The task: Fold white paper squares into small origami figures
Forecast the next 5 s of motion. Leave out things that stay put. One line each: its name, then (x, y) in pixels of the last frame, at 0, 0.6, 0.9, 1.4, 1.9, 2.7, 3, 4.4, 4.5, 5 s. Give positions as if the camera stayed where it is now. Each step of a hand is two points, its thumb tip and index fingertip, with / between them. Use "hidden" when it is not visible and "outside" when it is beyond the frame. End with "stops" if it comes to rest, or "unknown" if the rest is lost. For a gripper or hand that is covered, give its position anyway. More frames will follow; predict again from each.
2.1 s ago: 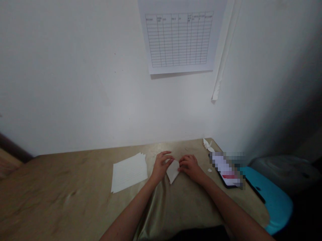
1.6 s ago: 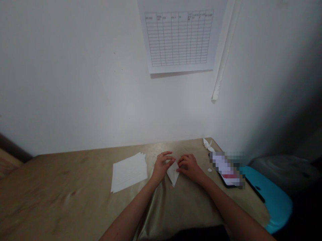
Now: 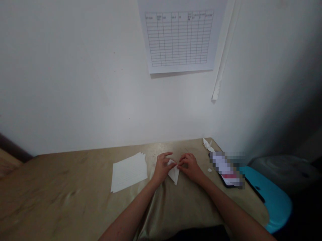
folded white origami paper: (174, 173) (173, 171) (173, 172) (178, 166) (179, 166) (177, 168) stops
left hand: (175, 163)/(175, 163) (173, 160)/(174, 160) (171, 158)/(171, 158) (171, 161)/(172, 159) (173, 168)/(173, 164) (174, 168)/(173, 165) (174, 168)/(172, 167) (174, 175)/(174, 167) (175, 177)/(174, 167) (173, 167)/(172, 166)
right hand: (178, 167)/(179, 167) (178, 167)/(179, 168) (178, 169)/(179, 169) (184, 162)/(184, 163) (184, 162)/(184, 163) (181, 166)/(182, 166) (181, 167)/(181, 166) (182, 165)/(182, 165) stops

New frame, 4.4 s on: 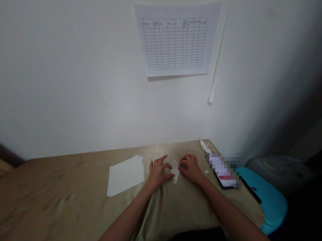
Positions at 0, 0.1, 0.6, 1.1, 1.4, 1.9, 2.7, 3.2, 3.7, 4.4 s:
left hand: (172, 177)/(172, 169) (172, 180)/(172, 170) (170, 170)/(170, 168) (169, 168)/(169, 169) (168, 168)/(167, 165) (171, 170)/(175, 164) (172, 171)/(172, 161) (170, 167)/(169, 158) (165, 164)/(166, 159) (163, 169)/(164, 169)

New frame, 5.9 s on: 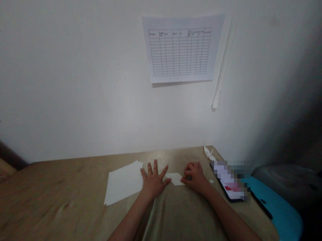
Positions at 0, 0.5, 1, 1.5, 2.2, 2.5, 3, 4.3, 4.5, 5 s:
left hand: (171, 179)/(167, 166) (170, 176)/(169, 160) (178, 182)/(175, 170) (171, 177)/(169, 167) (168, 175)/(163, 163) (174, 179)/(173, 165) (177, 181)/(177, 169) (176, 181)/(180, 171) (177, 181)/(180, 172) (178, 182)/(177, 170)

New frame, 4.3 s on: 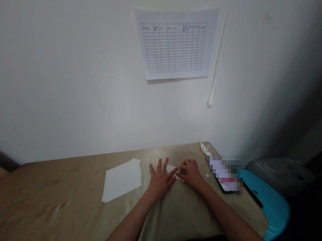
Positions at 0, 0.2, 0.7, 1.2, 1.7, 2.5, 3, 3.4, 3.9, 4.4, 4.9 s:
left hand: (173, 177)/(177, 167) (174, 177)/(177, 168) (175, 178)/(174, 166) (170, 173)/(165, 161) (168, 172)/(163, 160) (164, 171)/(165, 167) (166, 168)/(166, 166) (167, 168)/(168, 162) (169, 171)/(169, 168) (168, 174)/(170, 165) (170, 172)/(171, 170)
right hand: (177, 174)/(180, 174) (177, 174)/(180, 174) (177, 174)/(180, 174) (178, 175)/(181, 175) (176, 177)/(180, 175) (177, 177)/(178, 171) (180, 173)/(181, 171) (186, 169)/(183, 168) (180, 172)/(179, 172) (179, 174)/(175, 168) (179, 177)/(173, 169)

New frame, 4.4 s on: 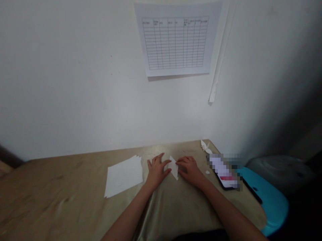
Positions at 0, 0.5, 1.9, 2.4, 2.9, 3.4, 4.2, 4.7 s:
left hand: (169, 170)/(170, 162) (171, 169)/(171, 167) (170, 174)/(172, 174) (172, 179)/(172, 177) (174, 183)/(172, 177) (175, 179)/(172, 170) (171, 170)/(172, 169) (171, 167)/(171, 167)
right hand: (180, 171)/(175, 164) (179, 173)/(173, 166) (180, 172)/(176, 172) (180, 178)/(178, 176) (178, 178)/(177, 177) (179, 168)/(177, 167) (179, 168)/(177, 168) (178, 165)/(178, 166)

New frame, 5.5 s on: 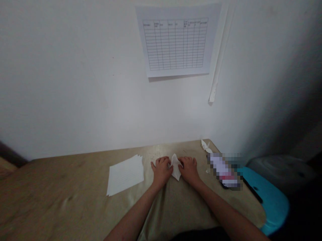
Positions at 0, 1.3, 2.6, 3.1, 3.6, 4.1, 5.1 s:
folded white origami paper: (176, 167) (176, 167) (177, 169) (175, 168) (175, 169) (174, 171) (171, 175)
left hand: (171, 167)/(171, 164) (171, 168)/(172, 165) (171, 169)/(171, 165) (175, 174)/(172, 165) (179, 182)/(173, 164) (174, 164)/(174, 159) (173, 162)/(174, 161)
right hand: (180, 165)/(177, 161) (181, 165)/(178, 162) (182, 170)/(178, 162) (180, 171)/(178, 163) (180, 169)/(178, 164) (180, 170)/(177, 164) (175, 174)/(175, 170)

